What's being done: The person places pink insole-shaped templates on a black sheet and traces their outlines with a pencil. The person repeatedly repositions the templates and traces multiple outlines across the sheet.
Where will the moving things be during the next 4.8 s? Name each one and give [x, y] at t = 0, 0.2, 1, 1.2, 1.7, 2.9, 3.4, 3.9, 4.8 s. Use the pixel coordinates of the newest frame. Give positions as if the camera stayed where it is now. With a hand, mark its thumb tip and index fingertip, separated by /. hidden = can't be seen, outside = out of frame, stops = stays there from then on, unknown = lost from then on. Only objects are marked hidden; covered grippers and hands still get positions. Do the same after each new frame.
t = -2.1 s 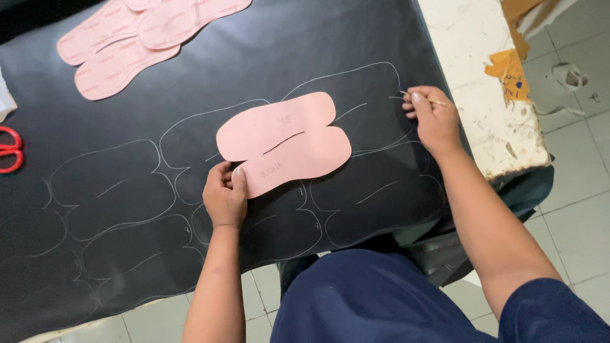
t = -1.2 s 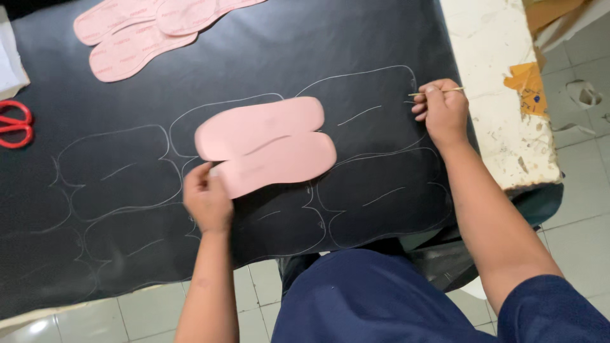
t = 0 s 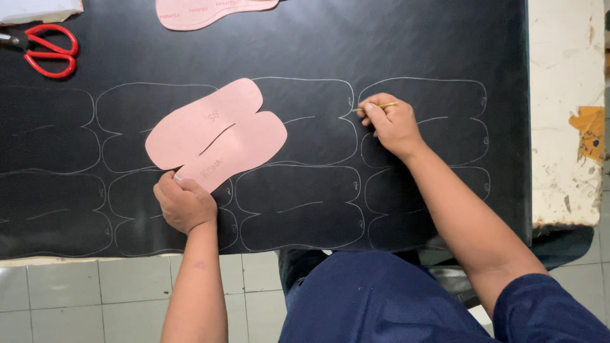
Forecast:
pink double-insole template marked KONA: [216, 137] [216, 138] [214, 138] [171, 139] [80, 148] [91, 153] [70, 153] outside outside
thin gold pencil: [377, 107] [379, 133] [383, 142] [334, 150] [264, 136] [257, 108] [236, 116] [146, 137] [138, 115]
left hand: [182, 179]/[173, 173] [181, 180]/[173, 174] [177, 178]/[174, 176] [135, 188]/[137, 187] [32, 188]/[32, 186] [43, 190]/[43, 189] [15, 193]/[21, 193] outside outside
right hand: [368, 104]/[360, 109] [371, 129]/[363, 132] [369, 138]/[362, 142] [321, 153]/[319, 148] [245, 137]/[250, 134] [242, 107]/[245, 106] [221, 117]/[223, 116] [132, 138]/[136, 136] [125, 114]/[131, 113]

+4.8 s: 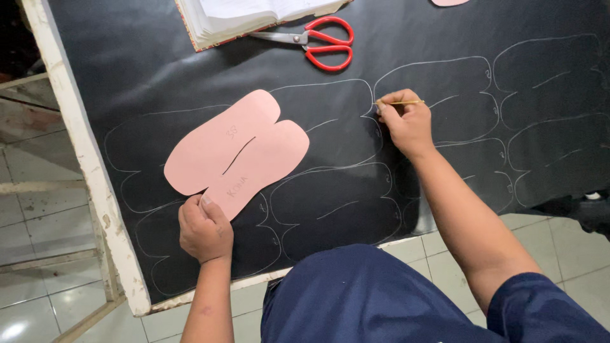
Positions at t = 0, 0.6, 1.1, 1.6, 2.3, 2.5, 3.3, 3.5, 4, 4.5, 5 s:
pink double-insole template marked KONA: [237, 154] [234, 157] [141, 165] [136, 168] [138, 168] [138, 168] [276, 138] [286, 148] [294, 159] stops
thin gold pencil: [400, 103] [397, 97] [266, 118] [252, 113] [274, 150] [271, 151] [509, 187] [509, 213] [528, 206] [549, 198] [555, 213]
large black sheet: [338, 129] [338, 129] [338, 129] [338, 129] [338, 129] [338, 129] [326, 125] [334, 125] [332, 116] [330, 114] [344, 120]
left hand: [208, 199]/[201, 198] [206, 200]/[199, 202] [146, 217]/[139, 223] [147, 215]/[139, 222] [148, 216]/[139, 222] [150, 216]/[139, 222] [259, 185]/[240, 179] [278, 195]/[246, 180] [343, 260]/[332, 224] [335, 260]/[323, 222] [310, 258]/[323, 240]
right hand: [381, 105]/[383, 104] [377, 101]/[379, 99] [256, 124]/[255, 120] [242, 118]/[241, 114] [266, 156]/[264, 154] [263, 158]/[260, 155] [486, 184]/[513, 187] [482, 196]/[485, 202] [505, 194]/[513, 200] [527, 186]/[527, 195] [529, 204]/[529, 212]

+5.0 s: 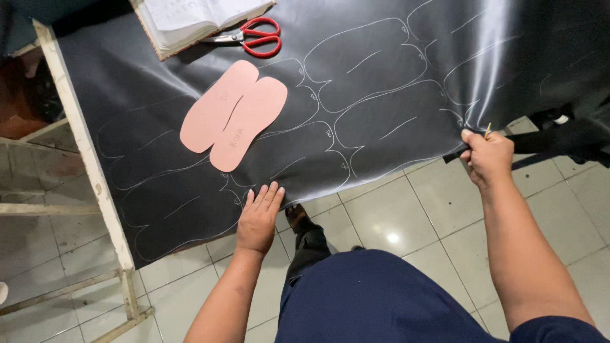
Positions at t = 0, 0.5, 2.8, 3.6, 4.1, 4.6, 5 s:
thin gold pencil: [488, 131] [494, 188] outside [258, 7] [275, 48] [294, 93] [310, 133]
large black sheet: [305, 105] [314, 142] [304, 118] stops
open notebook: [198, 19] [198, 19] [198, 19] [233, 45] outside outside [201, 17]
red-handled scissors: [245, 37] [245, 37] [245, 37] [245, 37] [245, 37] [245, 37] [279, 121]
left hand: [272, 207]/[280, 188] [290, 255]/[298, 242] [217, 153]/[206, 135] [215, 111]/[184, 92] [213, 111]/[175, 89] [211, 109]/[177, 88] [243, 178]/[211, 155]
right hand: [465, 130]/[466, 137] [472, 186]/[474, 193] outside [259, 34]/[259, 11] outside outside [301, 136]/[299, 117]

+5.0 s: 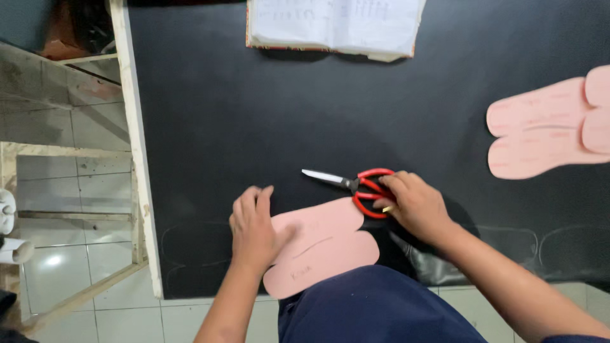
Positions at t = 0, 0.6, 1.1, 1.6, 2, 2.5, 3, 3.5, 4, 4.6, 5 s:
pink double-insole template marked KONA: [317, 247] [309, 229] [256, 165] [229, 169] [229, 169] [227, 170] [227, 172] [225, 169] [231, 164] [241, 159] [230, 169]
thin gold pencil: [387, 209] [388, 227] [348, 205] [309, 184] [310, 182] [307, 185] [304, 188] [294, 179] hidden hidden hidden
red-handled scissors: [360, 187] [400, 113] stops
left hand: [296, 226]/[270, 189] [261, 225]/[252, 222] [195, 212]/[179, 192] [194, 202]/[181, 189] [191, 203]/[178, 189] [191, 206]/[178, 193] [189, 207]/[177, 194] [243, 217]/[243, 200] [272, 219]/[253, 187] [273, 215]/[276, 200] [269, 219]/[254, 195]
right hand: [375, 206]/[381, 184] [373, 226]/[382, 217] [312, 191]/[317, 185] [292, 187]/[301, 173] [291, 187]/[308, 172] [288, 191]/[305, 178] [288, 192]/[304, 182] [283, 193]/[298, 173] [196, 204]/[206, 196] [153, 214]/[160, 208] [161, 179]/[170, 173]

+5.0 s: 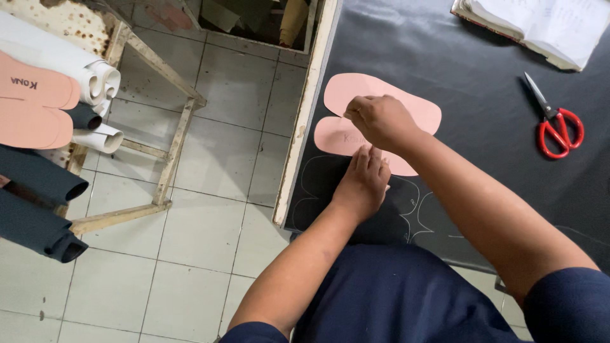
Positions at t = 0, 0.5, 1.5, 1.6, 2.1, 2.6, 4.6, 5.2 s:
pink double-insole template marked KONA: [377, 126] [376, 127] [374, 125] [373, 125] [373, 124] [377, 125] [482, 124] [488, 140]
thin gold pencil: hidden hidden hidden hidden hidden [382, 126] hidden [575, 168]
left hand: [387, 186]/[384, 158] [384, 190]/[383, 160] [382, 150]/[374, 152] [380, 133]/[371, 146] [367, 126]/[371, 142] [365, 161]/[370, 154] outside [424, 186]/[420, 167]
right hand: [337, 110]/[342, 107] [340, 62]/[346, 61] [433, 160]/[436, 157] [422, 175]/[425, 172] [360, 163]/[356, 157] [371, 124]/[369, 122] [541, 135]/[538, 140] [547, 166]/[542, 167]

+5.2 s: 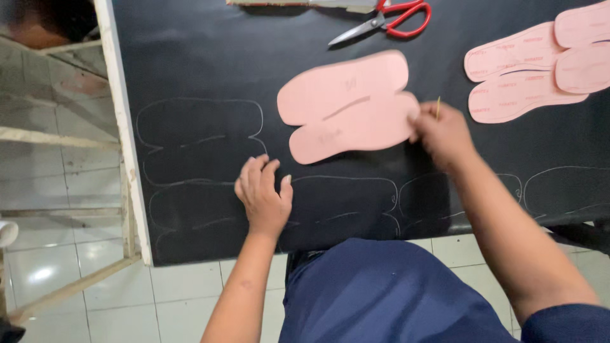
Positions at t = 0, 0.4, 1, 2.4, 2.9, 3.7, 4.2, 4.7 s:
pink double-insole template marked KONA: [348, 108] [334, 132] [331, 131] [334, 128] [337, 128] [334, 134] stops
thin gold pencil: [438, 107] [419, 146] [414, 144] hidden hidden hidden hidden hidden
left hand: [288, 179]/[276, 162] [283, 175]/[274, 162] [282, 176]/[273, 163] [358, 191]/[342, 160] [357, 192]/[345, 176] [350, 195]/[336, 160] [351, 195]/[341, 162] [346, 189]/[346, 159]
right hand: [411, 115]/[411, 116] [389, 154]/[398, 146] [387, 153]/[396, 143] [293, 147]/[297, 143] [267, 158]/[273, 154] [255, 102]/[262, 96] [388, 93]/[390, 89] [379, 130]/[381, 126]

